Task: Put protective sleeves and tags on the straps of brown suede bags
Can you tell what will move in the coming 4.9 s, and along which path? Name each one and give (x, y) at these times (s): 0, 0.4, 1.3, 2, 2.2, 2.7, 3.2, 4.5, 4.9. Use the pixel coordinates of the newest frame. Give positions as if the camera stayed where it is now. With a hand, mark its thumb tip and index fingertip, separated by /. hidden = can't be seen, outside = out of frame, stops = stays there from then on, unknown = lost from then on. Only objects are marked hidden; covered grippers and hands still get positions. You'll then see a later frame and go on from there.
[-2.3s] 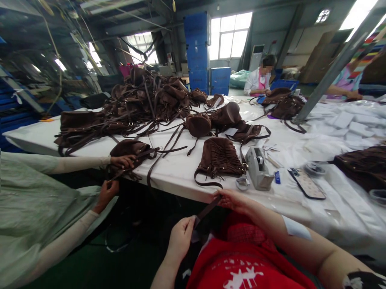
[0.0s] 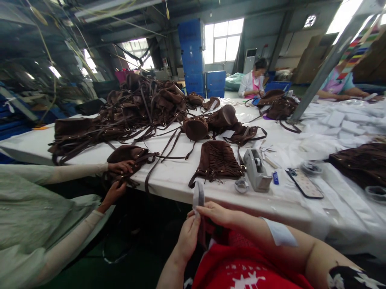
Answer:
translucent white strap sleeve: (198, 201) (199, 200) (190, 215) (193, 212) (191, 208) (192, 207) (186, 204) (183, 209) (176, 206)
left hand: (200, 214)/(209, 222) (201, 217)/(208, 226) (196, 232)/(202, 240) (195, 232)/(202, 238) (193, 228)/(199, 234) (138, 180)/(144, 180) (165, 190)/(166, 191) (151, 186)/(149, 190) (220, 212)/(219, 201)
right hand: (196, 207)/(189, 220) (198, 201)/(193, 212) (187, 217)/(184, 230) (190, 194)/(184, 201) (193, 191)/(185, 202) (188, 199)/(183, 208) (186, 215)/(186, 227) (249, 230)/(248, 239) (224, 207)/(226, 219)

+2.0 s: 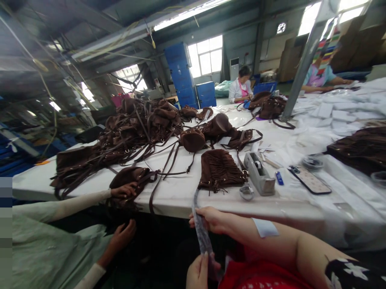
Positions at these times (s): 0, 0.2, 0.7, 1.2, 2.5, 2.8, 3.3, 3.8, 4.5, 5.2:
translucent white strap sleeve: (201, 229) (199, 224) (199, 223) (193, 221) (191, 227) (183, 226) (170, 245) (172, 246) (165, 253) (166, 248)
left hand: (207, 251)/(216, 257) (204, 247)/(211, 252) (142, 203)/(148, 201) (170, 210)/(171, 210) (156, 207)/(154, 211) (228, 225)/(227, 213) (201, 250)/(200, 238) (219, 224)/(221, 222) (223, 205)/(219, 199) unknown
right hand: (196, 209)/(191, 218) (199, 205)/(192, 219) (195, 215)/(191, 226) (194, 233)/(197, 247) (261, 241)/(263, 250) (232, 219)/(236, 231) (249, 227)/(247, 231) (239, 196)/(234, 206) (226, 198)/(226, 199) (228, 199)/(230, 196)

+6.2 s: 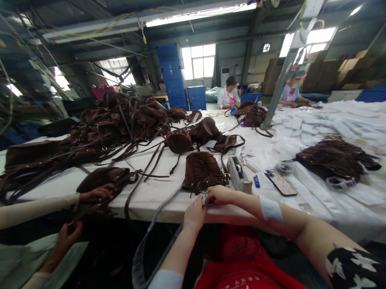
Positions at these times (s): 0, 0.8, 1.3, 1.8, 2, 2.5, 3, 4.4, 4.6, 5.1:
translucent white strap sleeve: (139, 261) (138, 253) (140, 258) (145, 259) (149, 256) (149, 251) (145, 244) (159, 246) (151, 248) (157, 244)
left hand: (204, 206)/(204, 201) (209, 205)/(208, 205) (211, 211)/(209, 203) (209, 209)/(208, 208) (210, 214)/(206, 204) (205, 210)/(204, 208) (204, 209)/(203, 208) (209, 214)/(207, 202) (208, 212)/(209, 208) (211, 218)/(208, 205)
right hand: (212, 202)/(208, 205) (214, 196)/(211, 196) (213, 202)/(210, 201) (208, 204)/(212, 201) (206, 201)/(205, 202) (235, 274)/(228, 276) (245, 268)/(234, 265) (209, 198)/(209, 199) (208, 201)/(206, 201) (210, 199)/(208, 197)

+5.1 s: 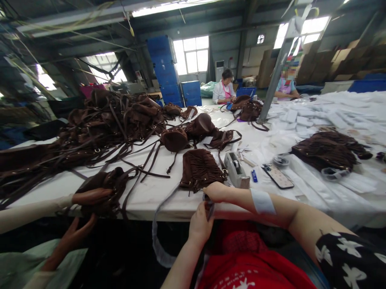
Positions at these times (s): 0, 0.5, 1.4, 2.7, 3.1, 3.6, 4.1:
translucent white strap sleeve: (157, 245) (153, 240) (162, 230) (175, 214) (179, 208) (195, 200) (206, 199)
left hand: (210, 216)/(207, 202) (207, 207)/(208, 204) (210, 207)/(211, 201) (211, 207)/(211, 205) (208, 210)/(208, 204) (212, 209)/(213, 201) (210, 207)/(208, 207)

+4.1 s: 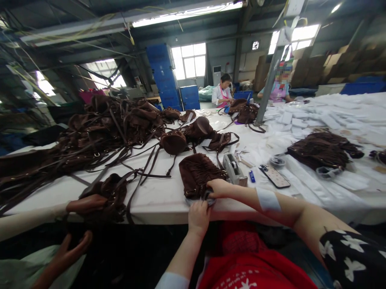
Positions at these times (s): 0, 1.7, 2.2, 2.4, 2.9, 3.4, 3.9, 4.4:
translucent white strap sleeve: (205, 200) hidden hidden hidden (203, 193) (200, 191) (202, 193) (200, 199)
small white paper tag: hidden hidden hidden (242, 158) (251, 157) (210, 192) (195, 188) (198, 189)
right hand: (210, 198)/(208, 191) (210, 195)/(212, 193) (248, 159)/(249, 161) (244, 165)/(246, 162) (257, 159)/(259, 163) (222, 195)/(220, 195) (208, 198)/(206, 197) (205, 198)/(203, 198)

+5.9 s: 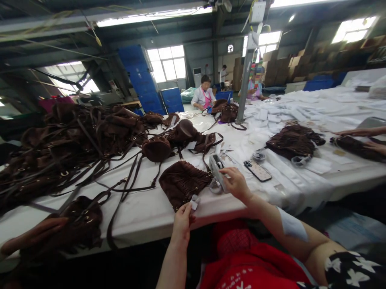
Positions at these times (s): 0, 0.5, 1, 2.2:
piece of clear tape: hidden (228, 175) (201, 201) (194, 202)
right hand: (223, 177)/(218, 172) (228, 173)/(230, 177) (201, 202)/(205, 206) (191, 209)/(195, 214)

